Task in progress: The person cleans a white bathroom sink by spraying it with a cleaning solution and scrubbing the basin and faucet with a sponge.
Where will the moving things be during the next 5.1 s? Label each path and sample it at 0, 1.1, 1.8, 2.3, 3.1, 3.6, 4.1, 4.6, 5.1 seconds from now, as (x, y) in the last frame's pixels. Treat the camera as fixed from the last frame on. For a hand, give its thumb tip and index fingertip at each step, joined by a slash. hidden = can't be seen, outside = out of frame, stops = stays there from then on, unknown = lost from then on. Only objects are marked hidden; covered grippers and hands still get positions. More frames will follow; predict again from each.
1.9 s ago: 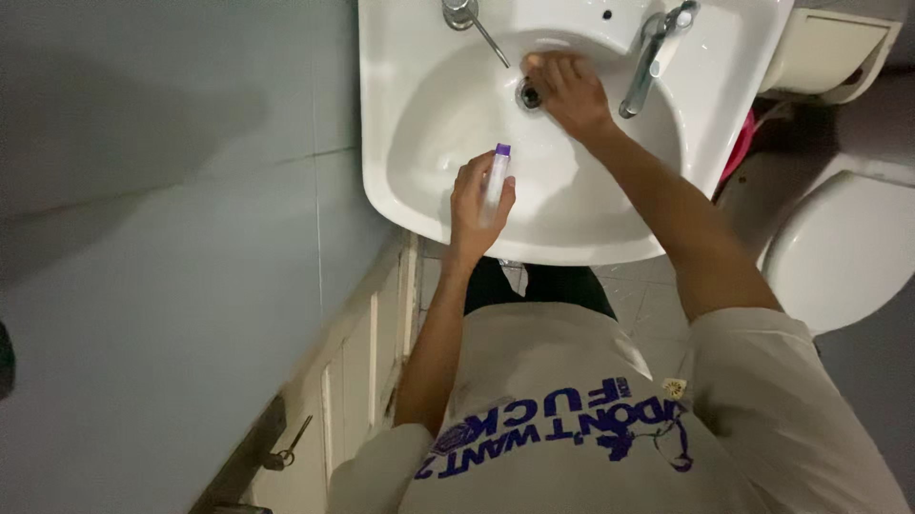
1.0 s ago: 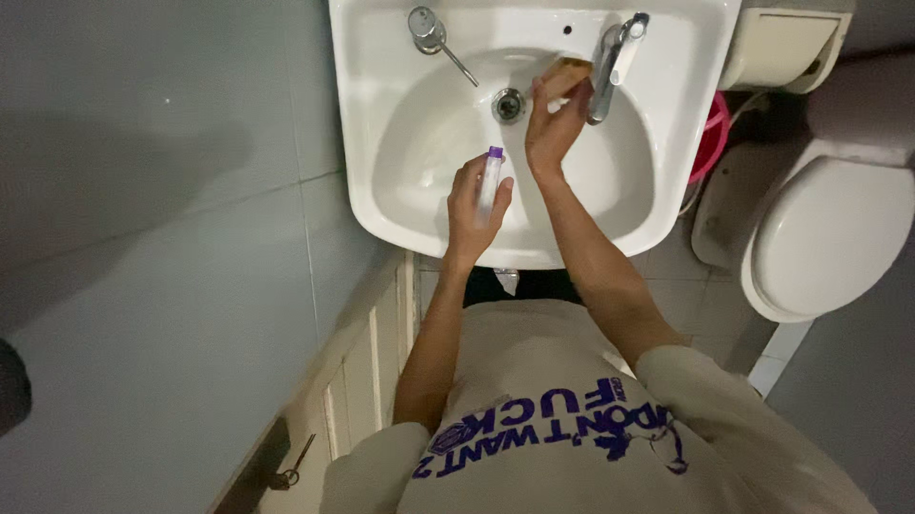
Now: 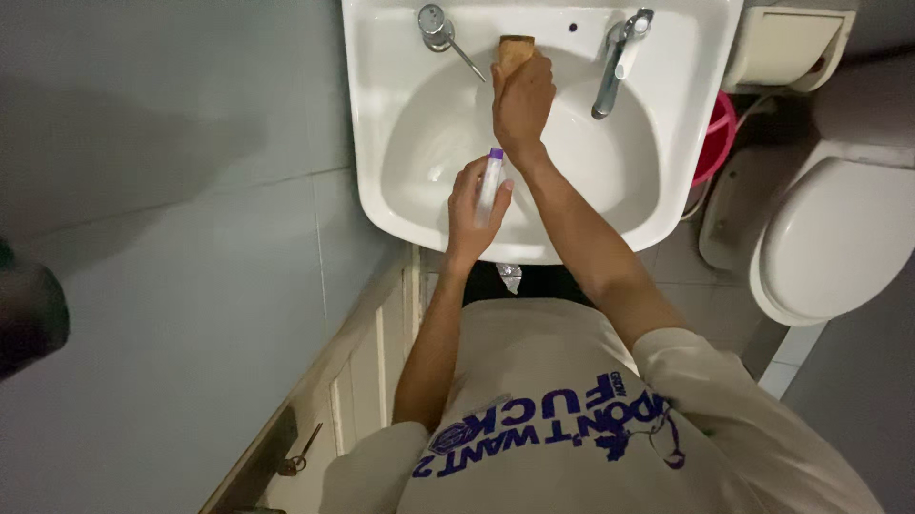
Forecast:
spray bottle with purple nozzle: (488, 187) (489, 187) (497, 188) (505, 191) (535, 201) (519, 191) (513, 193) (504, 190) (503, 194)
wooden scrub brush: (516, 59) (568, 85) (558, 81) (565, 108) (578, 177) (567, 174) (565, 134) (540, 86) (564, 105)
left hand: (508, 183)/(494, 157) (512, 185)/(495, 159) (516, 186)/(501, 158) (519, 192)/(510, 164) (532, 206)/(541, 184) (516, 196)/(519, 176) (518, 201)/(518, 168) (516, 193)/(512, 162) (513, 196)/(510, 166)
right hand: (495, 67)/(524, 58) (548, 85)/(552, 83) (544, 82)/(545, 80) (569, 107)/(568, 111) (577, 167)/(563, 174) (568, 166)/(565, 169) (571, 123)/(564, 136) (553, 89)/(544, 83) (562, 99)/(564, 96)

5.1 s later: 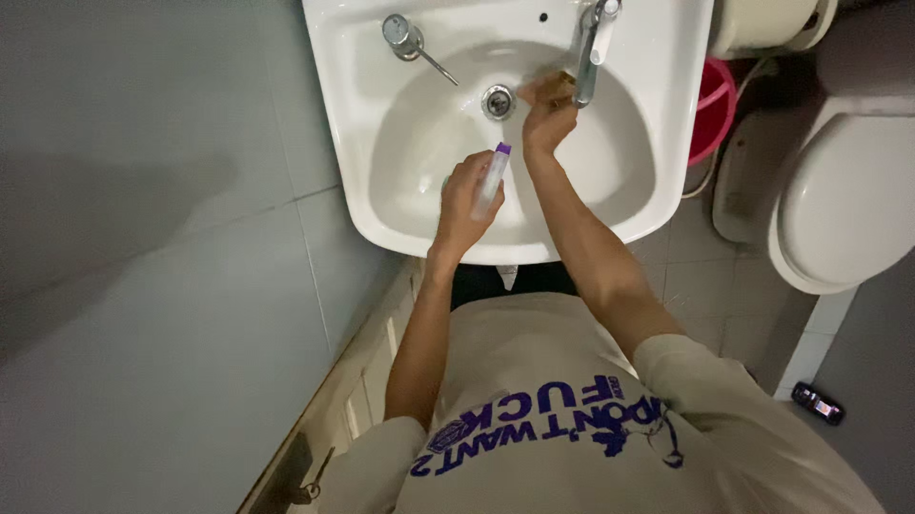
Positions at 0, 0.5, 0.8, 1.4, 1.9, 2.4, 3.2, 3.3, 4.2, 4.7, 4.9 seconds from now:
wooden scrub brush: (549, 89) (518, 74) (542, 81) (545, 74) (526, 68) (533, 73) (539, 111) (541, 106) (528, 95) (540, 97) (526, 91)
right hand: (546, 82)/(548, 79) (539, 64)/(530, 59) (543, 74)/(551, 74) (530, 70)/(536, 68) (513, 69)/(517, 64) (532, 67)/(531, 74) (559, 99)/(544, 113) (563, 101)/(550, 110) (525, 116)/(518, 88) (553, 121)/(538, 87) (530, 110)/(516, 82)

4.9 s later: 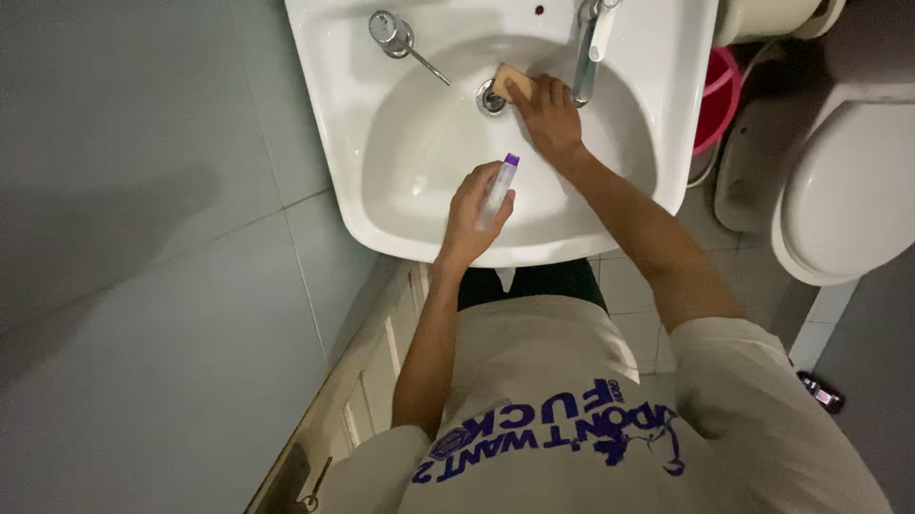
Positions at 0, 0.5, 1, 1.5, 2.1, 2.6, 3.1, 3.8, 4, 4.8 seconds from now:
spray bottle with purple nozzle: (496, 193) (487, 191) (482, 190) (484, 187) (482, 183) (477, 187) (481, 184) (510, 183) stops
wooden scrub brush: (519, 87) (538, 98) (527, 94) (526, 95) (548, 109) (528, 96) (544, 109) (554, 141) (549, 138) (540, 114)
left hand: (511, 192)/(502, 164) (503, 188)/(494, 159) (500, 187)/(490, 161) (501, 186)/(490, 159) (499, 182)/(488, 154) (495, 184)/(483, 156) (498, 180)/(486, 153) (509, 189)/(508, 155) stops
right hand: (524, 107)/(509, 79) (551, 123)/(534, 88) (534, 110)/(529, 77) (536, 112)/(523, 73) (547, 133)/(549, 89) (524, 122)/(531, 76) (536, 131)/(544, 88) (537, 164)/(578, 125) (542, 141)/(551, 176) (526, 103)/(521, 120)

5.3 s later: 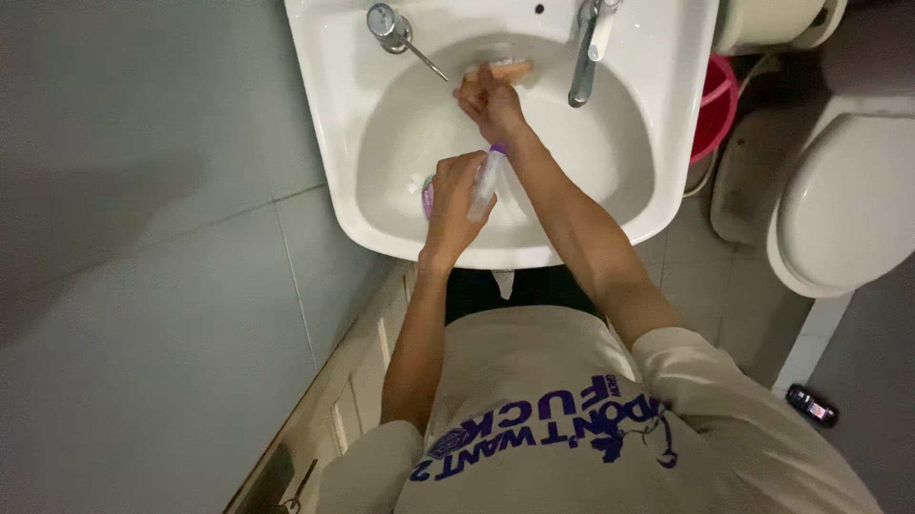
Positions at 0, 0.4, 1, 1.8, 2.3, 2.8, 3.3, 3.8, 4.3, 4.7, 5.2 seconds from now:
wooden scrub brush: (499, 73) (534, 86) (526, 79) (528, 85) (492, 70) (533, 74) (491, 75) (513, 69) (499, 70) (498, 68) (484, 70)
right hand: (486, 69)/(472, 79) (518, 72)/(506, 79) (524, 67)/(504, 74) (518, 77)/(501, 80) (468, 68)/(484, 68) (518, 63)/(521, 66) (471, 75)/(484, 75) (495, 61)/(519, 68) (478, 70)/(487, 74) (475, 64)/(481, 76) (461, 70)/(462, 81)

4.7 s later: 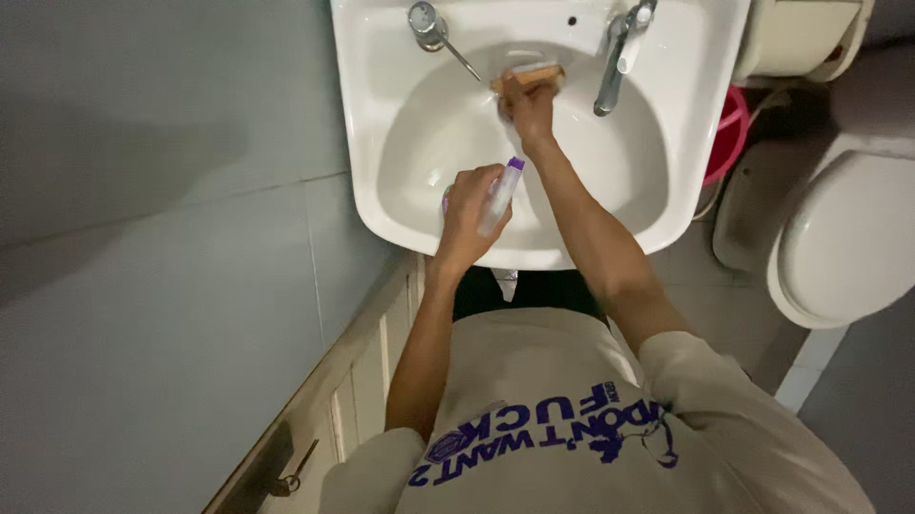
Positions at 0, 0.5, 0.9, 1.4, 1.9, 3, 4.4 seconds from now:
spray bottle with purple nozzle: (500, 197) (498, 195) (501, 196) (510, 194) (510, 195) (528, 195) (530, 198)
wooden scrub brush: (528, 79) (515, 79) (547, 85) (553, 95) (528, 86) (569, 93) (579, 88)
left hand: (507, 204)/(504, 169) (505, 201)/(502, 167) (508, 203)/(504, 168) (517, 203)/(515, 167) (516, 203)/(516, 171) (536, 205)/(539, 169) (537, 207)/(542, 175)
right hand: (506, 73)/(509, 86) (492, 78)/(491, 89) (527, 73)/(522, 84) (538, 88)/(531, 91) (511, 76)/(509, 94) (560, 84)/(555, 93) (553, 95)/(596, 89)

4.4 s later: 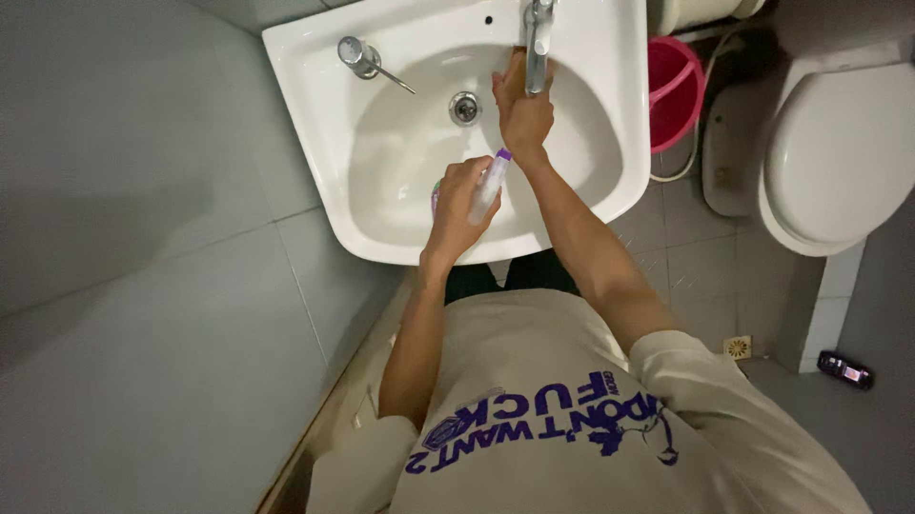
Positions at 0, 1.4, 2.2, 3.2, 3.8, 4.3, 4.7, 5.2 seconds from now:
spray bottle with purple nozzle: (488, 187) (483, 190) (512, 192) (495, 191) (480, 190) (481, 190) (478, 190) (470, 188)
wooden scrub brush: (520, 66) (519, 79) (551, 172) (522, 148) (548, 141) (533, 130) (539, 135) (518, 144)
left hand: (497, 195)/(493, 162) (493, 198)/(487, 163) (509, 195)/(517, 172) (497, 207)/(499, 170) (485, 203)/(484, 168) (482, 202)/(483, 169) (480, 202)/(482, 169) (475, 199)/(473, 165)
right hand: (495, 78)/(538, 62) (496, 88)/(516, 76) (535, 163)/(526, 168) (510, 165)/(543, 133) (553, 163)/(544, 128) (546, 154)/(532, 113) (545, 161)/(540, 121) (529, 168)/(511, 133)

